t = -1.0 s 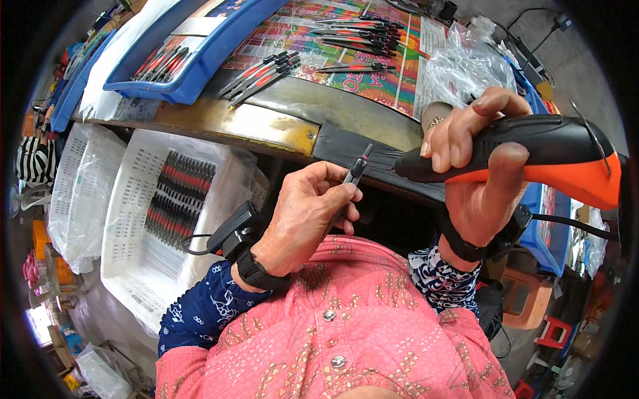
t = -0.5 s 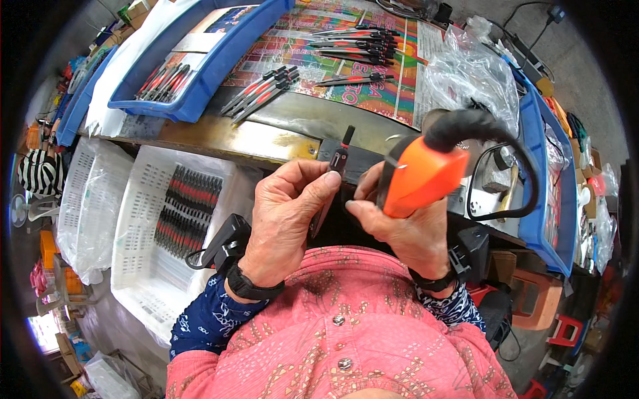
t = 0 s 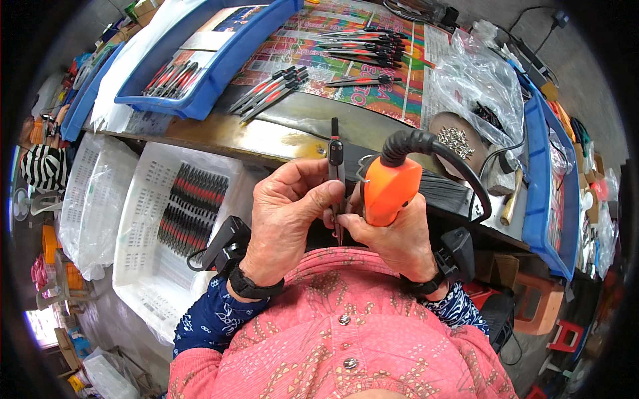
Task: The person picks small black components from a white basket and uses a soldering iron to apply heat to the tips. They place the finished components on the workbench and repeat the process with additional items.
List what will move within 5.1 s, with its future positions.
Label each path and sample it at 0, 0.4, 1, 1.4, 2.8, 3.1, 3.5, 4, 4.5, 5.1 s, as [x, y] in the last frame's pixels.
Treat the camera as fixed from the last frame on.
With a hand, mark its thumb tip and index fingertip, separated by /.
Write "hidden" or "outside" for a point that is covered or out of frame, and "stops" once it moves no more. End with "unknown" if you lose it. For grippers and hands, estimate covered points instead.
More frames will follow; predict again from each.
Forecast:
orange and black electric hand tool: [389, 188] [391, 187] [419, 180] [480, 171] [552, 168] [549, 174] [520, 174] [491, 162] [480, 156] [475, 146]
black and red drawing compass: [336, 178] [331, 184] [311, 161] [299, 99] hidden [281, 103] stops
black and red drawing compass: [363, 82] [363, 82] [363, 82] [363, 82] [379, 87] [367, 167] [362, 195] [364, 192] stops
left hand: [336, 186]/[336, 167] [331, 195]/[330, 176] [311, 166]/[312, 151] [290, 105]/[293, 92] [380, 93]/[378, 77] [374, 179]/[367, 168] [366, 197]/[366, 198] [370, 192]/[369, 197] [372, 193]/[369, 199] [371, 198]/[368, 203]
right hand: [346, 212]/[347, 186] [344, 217]/[354, 210] [361, 208]/[372, 196] [410, 196]/[424, 169] [489, 156]/[491, 141] [536, 169]/[504, 127] [522, 182]/[470, 127] [504, 171]/[446, 118] [503, 162]/[445, 118] [426, 145]/[419, 125]

